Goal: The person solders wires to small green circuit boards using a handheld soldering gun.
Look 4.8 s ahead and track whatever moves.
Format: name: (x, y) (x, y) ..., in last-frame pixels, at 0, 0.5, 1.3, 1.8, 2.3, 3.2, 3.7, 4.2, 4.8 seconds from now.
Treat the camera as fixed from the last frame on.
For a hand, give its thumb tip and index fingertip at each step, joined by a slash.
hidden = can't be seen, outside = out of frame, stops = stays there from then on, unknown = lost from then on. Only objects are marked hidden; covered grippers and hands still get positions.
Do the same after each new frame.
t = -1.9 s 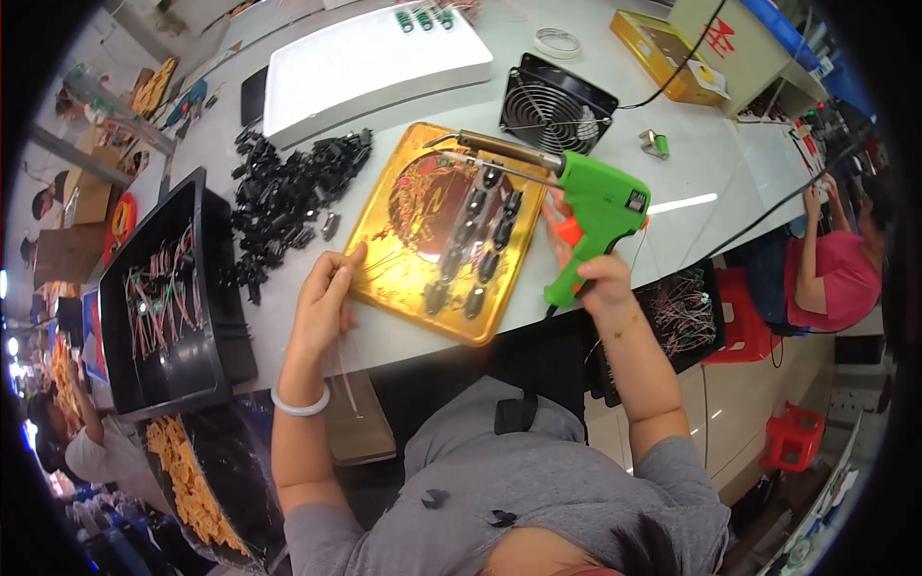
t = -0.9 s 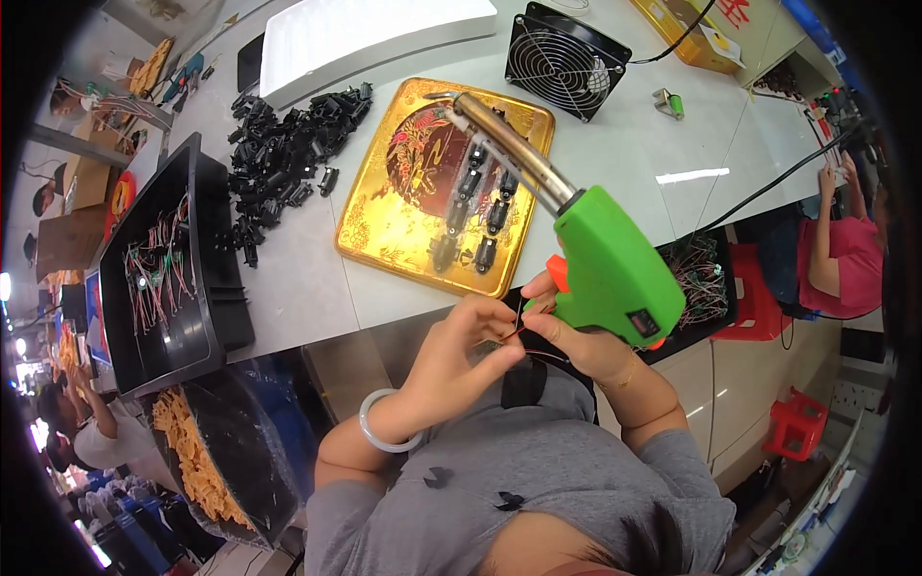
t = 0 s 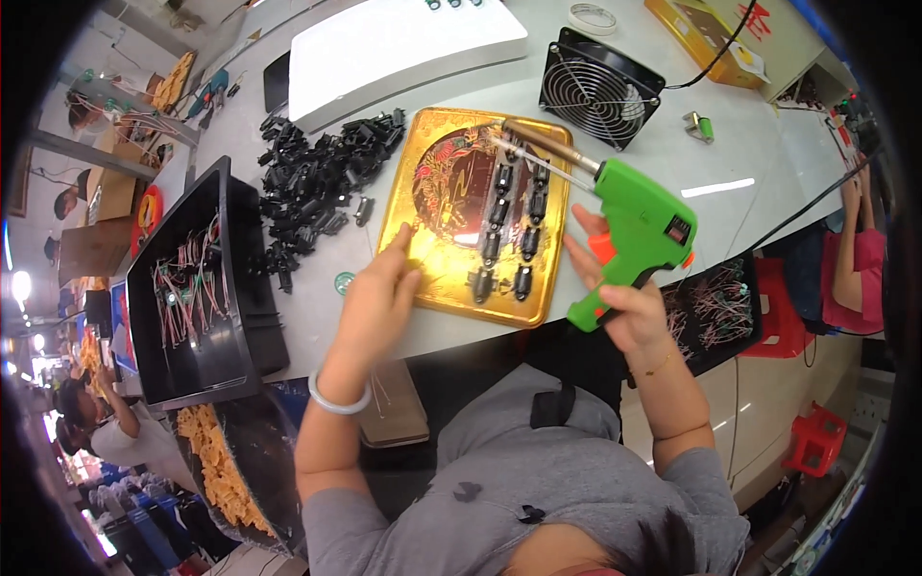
green soldering gun: (641, 223) (694, 299) (668, 329) (663, 327) (662, 324) (675, 326) stops
green circuit board with wires: (372, 292) (462, 308) (478, 302) (479, 304) (478, 303) (479, 302) (480, 314) (468, 319) (470, 316)
left hand: (412, 278)/(404, 279) (491, 292)/(489, 291) (502, 284)/(497, 284) (507, 285)/(499, 284) (506, 285)/(499, 282) (499, 283)/(495, 284) (509, 303)/(501, 288) (492, 304)/(495, 301) (502, 301)/(504, 294)
right hand: (604, 295)/(599, 214) (667, 351)/(649, 293) (654, 364)/(632, 354) (649, 362)/(628, 356) (651, 359)/(629, 360) (665, 367)/(631, 342) (669, 367)/(634, 340) unknown

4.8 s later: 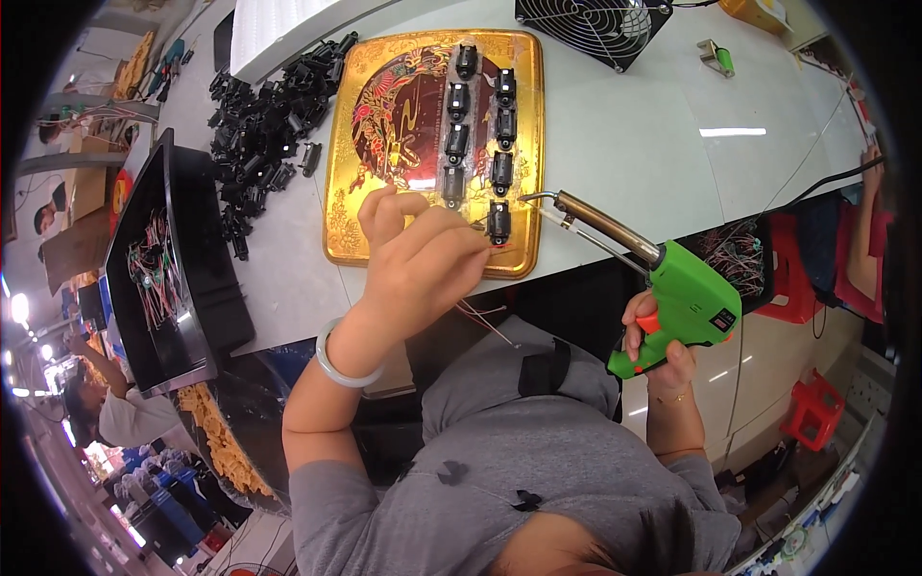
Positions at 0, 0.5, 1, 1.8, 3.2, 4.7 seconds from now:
green soldering gun: (693, 295) (688, 296) (697, 286) (692, 280) (686, 276) (683, 278)
left hand: (476, 253)/(477, 245) (471, 252)/(473, 247) (474, 243)/(468, 248) (475, 251)/(462, 259) (473, 248)/(459, 257) unknown
right hand: (679, 348)/(638, 305) (680, 346)/(638, 313) (690, 337)/(647, 305) (686, 331)/(647, 306) stops

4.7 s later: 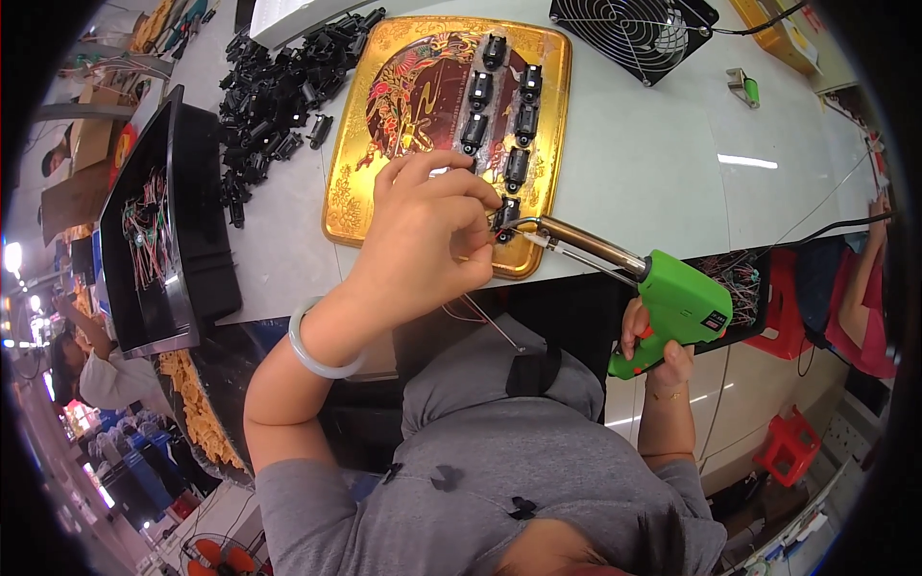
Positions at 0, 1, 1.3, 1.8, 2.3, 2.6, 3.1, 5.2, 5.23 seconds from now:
green soldering gun: (683, 301) (692, 299) (719, 275) (728, 217) (721, 211) (722, 216) (725, 212) (736, 218) (734, 215)
green circuit board with wires: hidden hidden hidden (442, 261) (436, 256) (424, 234) (434, 230) (83, 252) (83, 252)
right hand: (676, 348)/(637, 324) (682, 347)/(639, 318) (707, 331)/(659, 276) (722, 280)/(668, 216) (719, 274)/(667, 210) (722, 273)/(668, 215) (722, 266)/(675, 209) (732, 276)/(701, 224) (729, 275)/(695, 224)

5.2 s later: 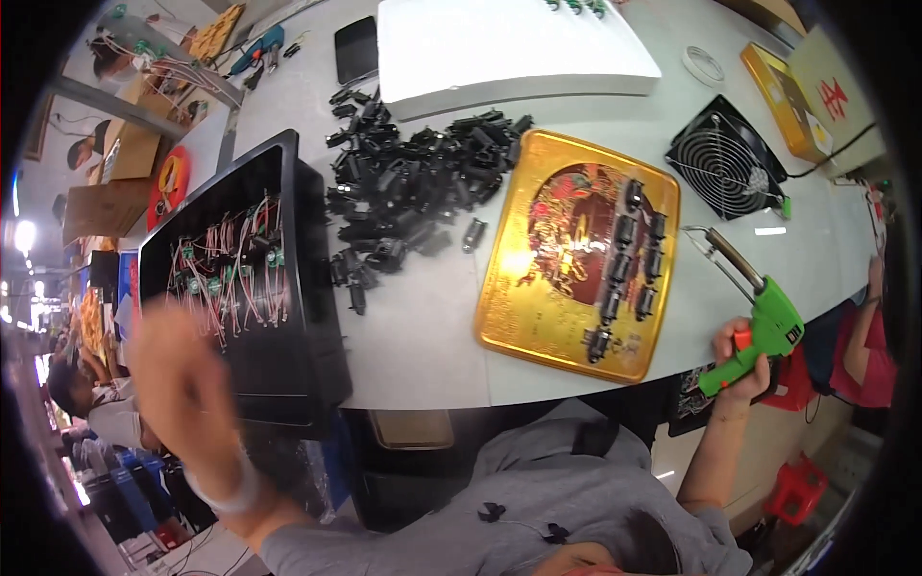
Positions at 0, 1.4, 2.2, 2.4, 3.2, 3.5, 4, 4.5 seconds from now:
green soldering gun: (774, 321) (739, 345) (751, 332) (762, 324) (763, 398) (740, 387) (726, 394) (716, 364)
green circuit board with wires: hidden outside outside (277, 64) (631, 431) (640, 433) (617, 429) (493, 376)
left hand: (207, 313)/(206, 290) outside unknown
right hand: (768, 365)/(746, 328) (733, 383)/(713, 340) (743, 373)/(726, 321) (752, 361)/(737, 313) (700, 445)/(723, 368) (662, 432)/(694, 369) (651, 429)/(664, 397) (683, 414)/(667, 346)

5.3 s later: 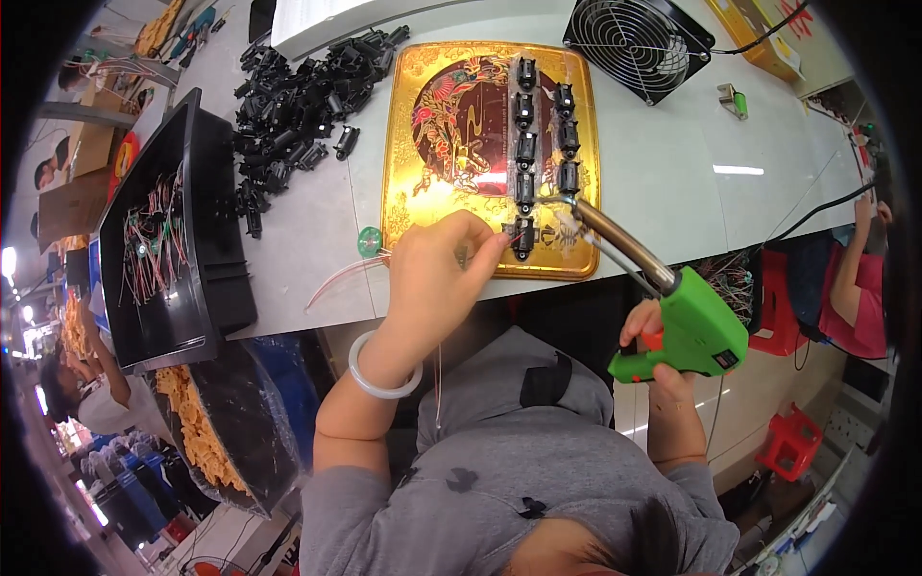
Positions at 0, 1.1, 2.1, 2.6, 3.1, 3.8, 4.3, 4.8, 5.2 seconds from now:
green soldering gun: (699, 325) (681, 317) (681, 317) (697, 315) (699, 240) (669, 281) (705, 320) (696, 312) (689, 307)
green circuit board with wires: (461, 255) (462, 253) (464, 255) (464, 254) (462, 256) (444, 250) (441, 231) stops
left hand: (497, 242)/(482, 249) (491, 240)/(480, 248) (504, 241)/(487, 253) (504, 240)/(489, 249) (491, 242)/(478, 250) (492, 264)/(486, 254) (474, 268)/(484, 258) (490, 266)/(484, 265) (494, 269)/(489, 269)
right hand: (658, 378)/(644, 325) (654, 361)/(636, 341) (656, 362)/(638, 348) (675, 366)/(645, 323) (685, 305)/(640, 243) (637, 341)/(609, 275) (684, 376)/(645, 312) (700, 360)/(650, 332) (690, 353)/(648, 338)

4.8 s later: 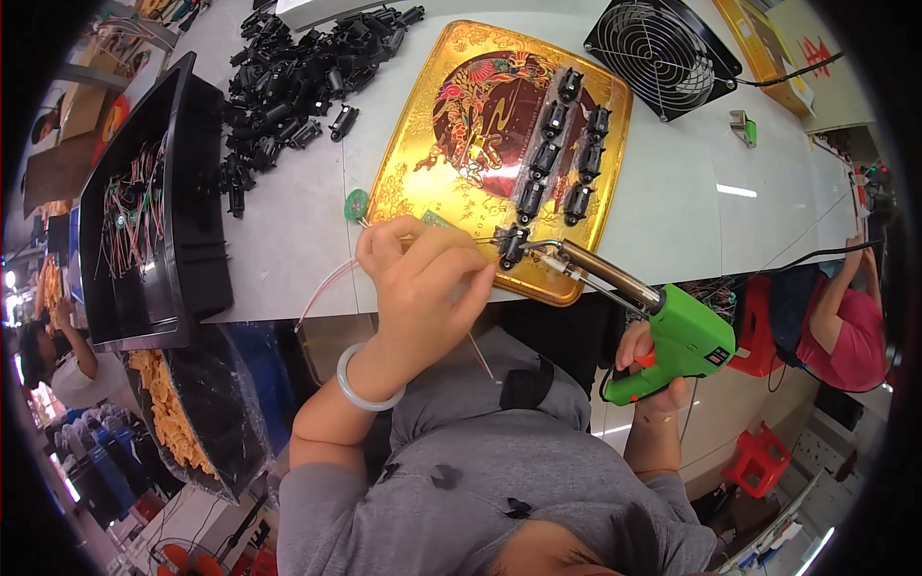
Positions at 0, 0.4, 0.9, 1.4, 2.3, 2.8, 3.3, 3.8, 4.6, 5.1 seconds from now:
green soldering gun: (689, 336) (682, 330) (678, 325) (674, 334) (664, 344) (679, 349) (683, 340) (686, 334) (616, 235) (671, 242)
green circuit board with wires: (438, 226) (437, 231) (439, 232) (437, 235) (434, 240) (433, 243) (431, 238) (434, 242) (379, 237) (117, 312)
small black plastic component: (511, 245) (511, 245) (511, 245) (511, 245) (511, 245) (511, 245) (511, 245) (511, 245) (511, 245) (130, 399)
left hand: (485, 270)/(480, 268) (489, 273)/(485, 273) (490, 272)/(485, 273) (491, 272)/(484, 274) (492, 274)/(485, 278) (492, 275)/(485, 279) (492, 271)/(485, 275) (491, 273)/(486, 277) (381, 246)/(372, 229) (99, 320)/(98, 300)
right hand: (688, 384)/(639, 350) (679, 377)/(637, 356) (674, 372)/(634, 355) (663, 380)/(633, 361) (645, 383)/(620, 366) (655, 395)/(624, 360) (666, 391)/(628, 341) (672, 385)/(631, 334) (606, 291)/(586, 228) (668, 297)/(633, 235)

